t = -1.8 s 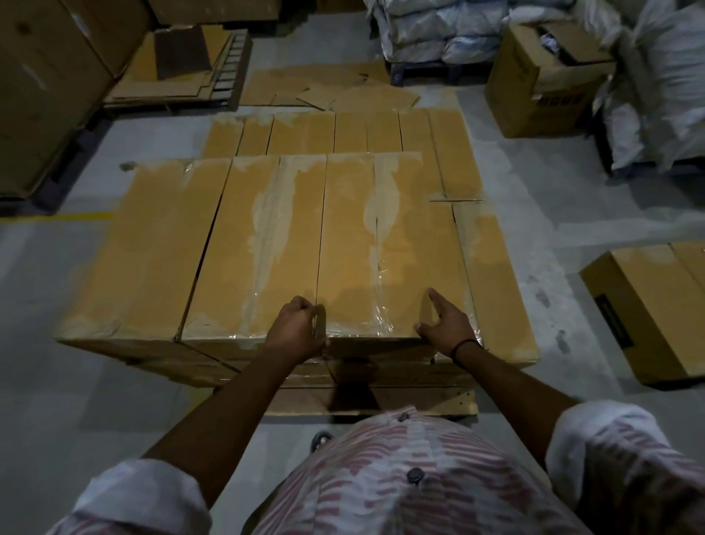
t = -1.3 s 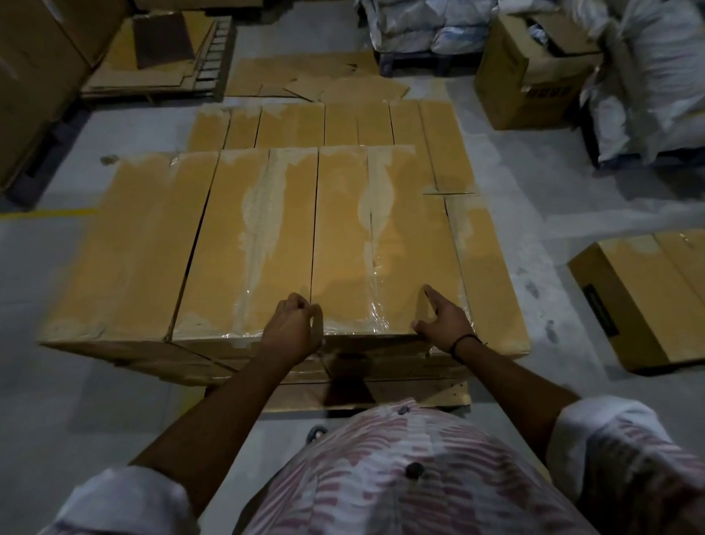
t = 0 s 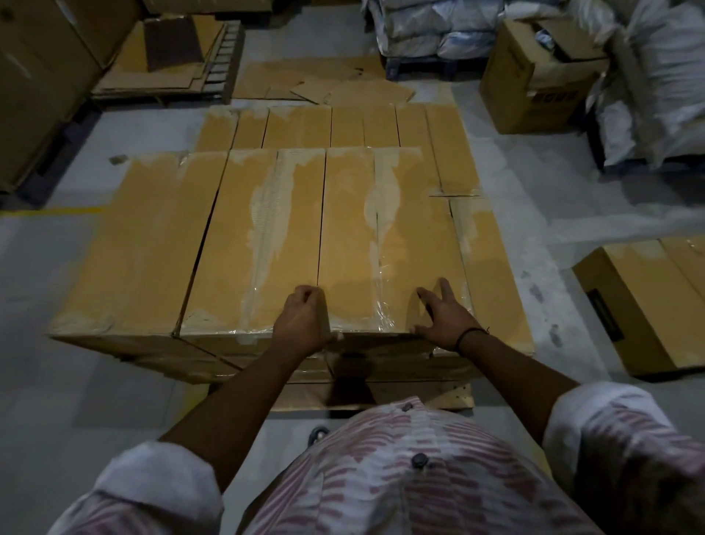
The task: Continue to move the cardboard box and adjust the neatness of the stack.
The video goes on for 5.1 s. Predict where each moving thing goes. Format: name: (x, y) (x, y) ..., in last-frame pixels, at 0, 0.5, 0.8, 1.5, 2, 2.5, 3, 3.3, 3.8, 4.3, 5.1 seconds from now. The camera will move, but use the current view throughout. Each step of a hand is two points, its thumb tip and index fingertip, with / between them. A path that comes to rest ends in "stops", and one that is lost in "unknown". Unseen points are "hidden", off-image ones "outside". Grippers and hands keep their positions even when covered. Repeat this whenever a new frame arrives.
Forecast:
left hand: (342, 336)/(319, 290) (336, 314)/(321, 298) (334, 305)/(320, 299) (325, 294)/(317, 302) (322, 350)/(318, 298) (322, 343)/(320, 295) (339, 339)/(323, 295) (343, 335)/(329, 298) (372, 323)/(361, 292) (566, 314)/(551, 280) outside/(701, 272)
right hand: (411, 330)/(419, 286) (412, 331)/(426, 287) (412, 332)/(427, 288) (429, 335)/(431, 292) (430, 332)/(427, 290) (430, 332)/(427, 289) (411, 321)/(444, 286) (405, 326)/(427, 293) (414, 325)/(428, 296) (612, 323)/(631, 300) outside

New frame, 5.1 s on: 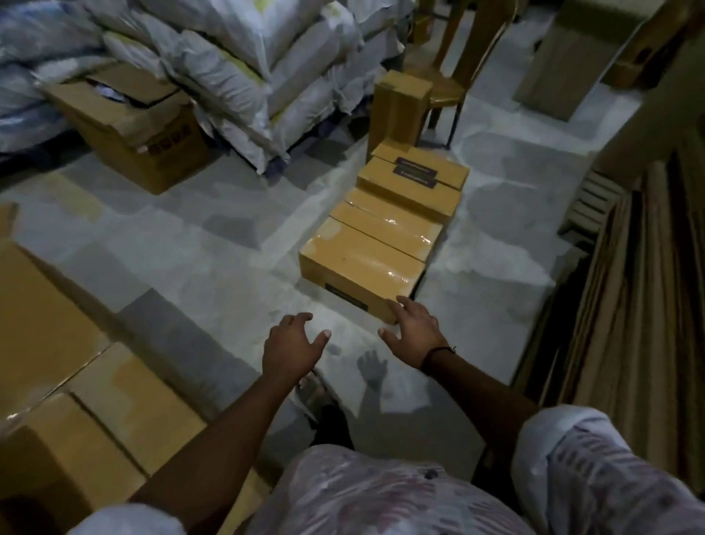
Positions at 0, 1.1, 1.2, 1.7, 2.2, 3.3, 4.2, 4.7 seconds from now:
taped cardboard box with a torn patch: (360, 268) (360, 268) (360, 268) (360, 268) (361, 265) (311, 227) (237, 257) (166, 375)
left hand: (329, 331)/(310, 318) (361, 217)/(345, 227) (372, 222)/(357, 232) (372, 254)/(358, 260) (367, 263)/(347, 266) (314, 206)/(280, 216) (247, 208)/(182, 237) (151, 349)/(48, 383)
right hand: (381, 327)/(389, 300) (386, 200)/(384, 194) (389, 207)/(385, 200) (385, 235)/(381, 229) (375, 249)/(371, 237) (310, 197)/(300, 190) (255, 209)/(229, 200) (181, 339)/(161, 323)

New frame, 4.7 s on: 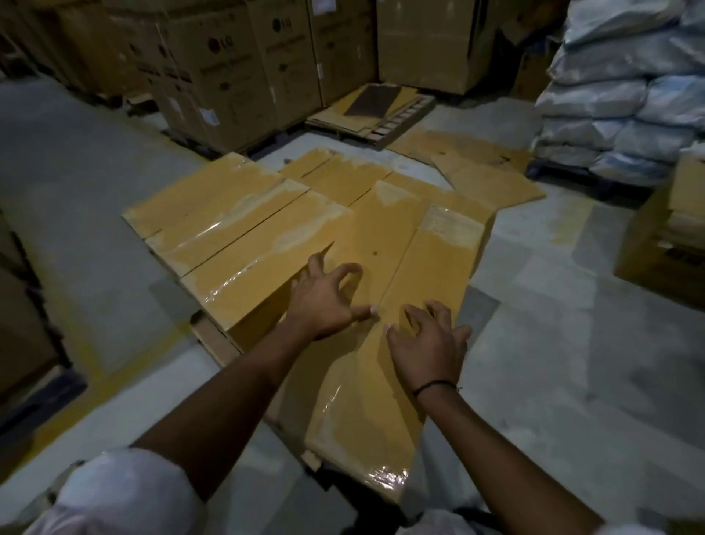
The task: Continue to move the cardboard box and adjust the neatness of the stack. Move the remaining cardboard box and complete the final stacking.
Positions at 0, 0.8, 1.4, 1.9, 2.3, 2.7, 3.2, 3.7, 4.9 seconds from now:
taped cardboard box with a torn patch: (378, 325) (346, 304) (310, 301) (297, 298) (298, 292) stops
left hand: (376, 309)/(356, 266) (336, 281)/(336, 262) (260, 333)/(285, 305) (218, 349)/(259, 310) (226, 339)/(259, 304) (222, 338)/(258, 304) (220, 335)/(257, 305) (222, 334)/(257, 304) (242, 339)/(267, 301)
right hand: (390, 326)/(405, 311) (344, 307)/(368, 298) (290, 336)/(325, 322) (255, 393)/(294, 356) (274, 388)/(298, 353) (273, 388)/(298, 353) (273, 387)/(299, 354) (275, 387)/(300, 355) (324, 358)/(326, 372)

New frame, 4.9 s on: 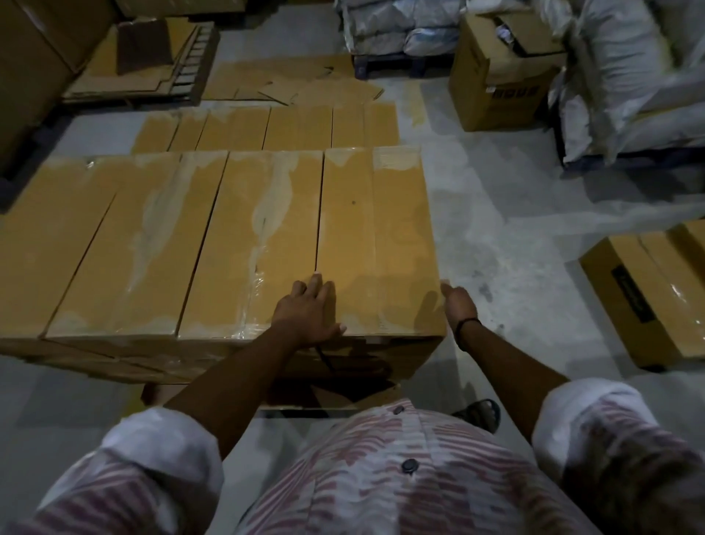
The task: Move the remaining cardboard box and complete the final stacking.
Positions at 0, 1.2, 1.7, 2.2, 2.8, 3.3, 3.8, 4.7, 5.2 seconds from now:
taped cardboard box with a torn patch: (377, 238) (391, 213) (397, 210) (414, 213) (601, 118) stops
left hand: (345, 328)/(328, 279) (409, 208)/(384, 186) (410, 211)/(385, 189) (444, 255)/(417, 234) (554, 264)/(519, 241) outside outside outside/(694, 226) (696, 277)/(661, 273)
right hand: (436, 283)/(433, 298) (418, 202)/(425, 209) (421, 200)/(420, 212) (445, 228)/(434, 238) (593, 216)/(561, 234) outside outside outside (702, 278)/(701, 275)

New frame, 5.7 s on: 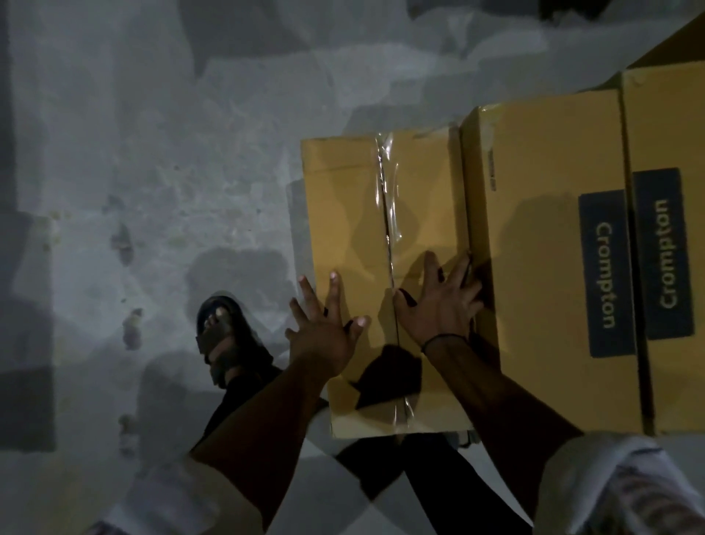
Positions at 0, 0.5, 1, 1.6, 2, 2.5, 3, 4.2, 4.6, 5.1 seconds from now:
taped cardboard box: (391, 281) (382, 287) (290, 245) hidden hidden hidden hidden hidden hidden hidden
left hand: (364, 312)/(331, 273) (348, 305)/(315, 272) (146, 236)/(76, 183) unknown
right hand: (398, 293)/(436, 256) (391, 274)/(437, 236) (198, 206)/(259, 147) unknown

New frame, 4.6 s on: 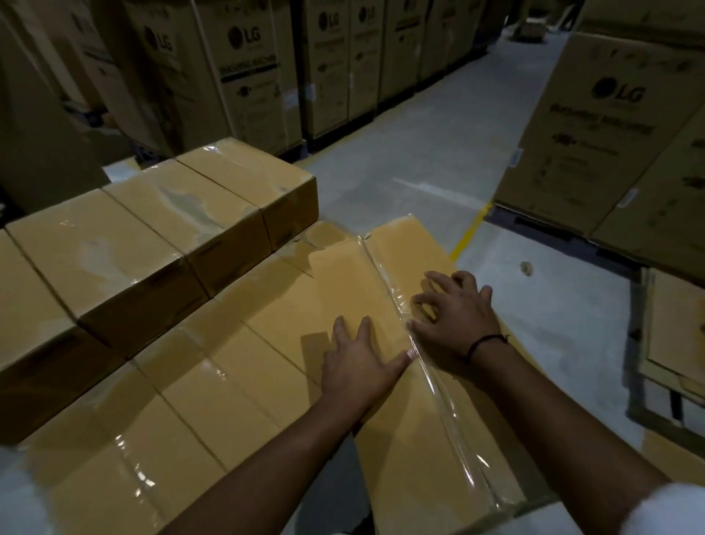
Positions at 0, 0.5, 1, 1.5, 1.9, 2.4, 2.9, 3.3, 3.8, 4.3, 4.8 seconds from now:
taped cardboard box: (416, 353) (417, 244) (398, 212) (380, 209) (367, 216) (365, 222) (379, 212) (385, 212) (382, 211) stops
left hand: (415, 349)/(366, 314) (413, 234)/(375, 225) (397, 204)/(360, 204) (379, 202)/(344, 202) (365, 214)/(333, 212) (374, 239)/(344, 231) (418, 258)/(383, 254) (422, 276)/(391, 262) (414, 273)/(387, 262) stops
right hand: (409, 323)/(416, 300) (411, 226)/(412, 216) (388, 199)/(384, 197) (374, 198)/(368, 195) (363, 207)/(357, 205) (375, 221)/(364, 214) (431, 239)/(411, 229) (443, 238)/(423, 231) stops

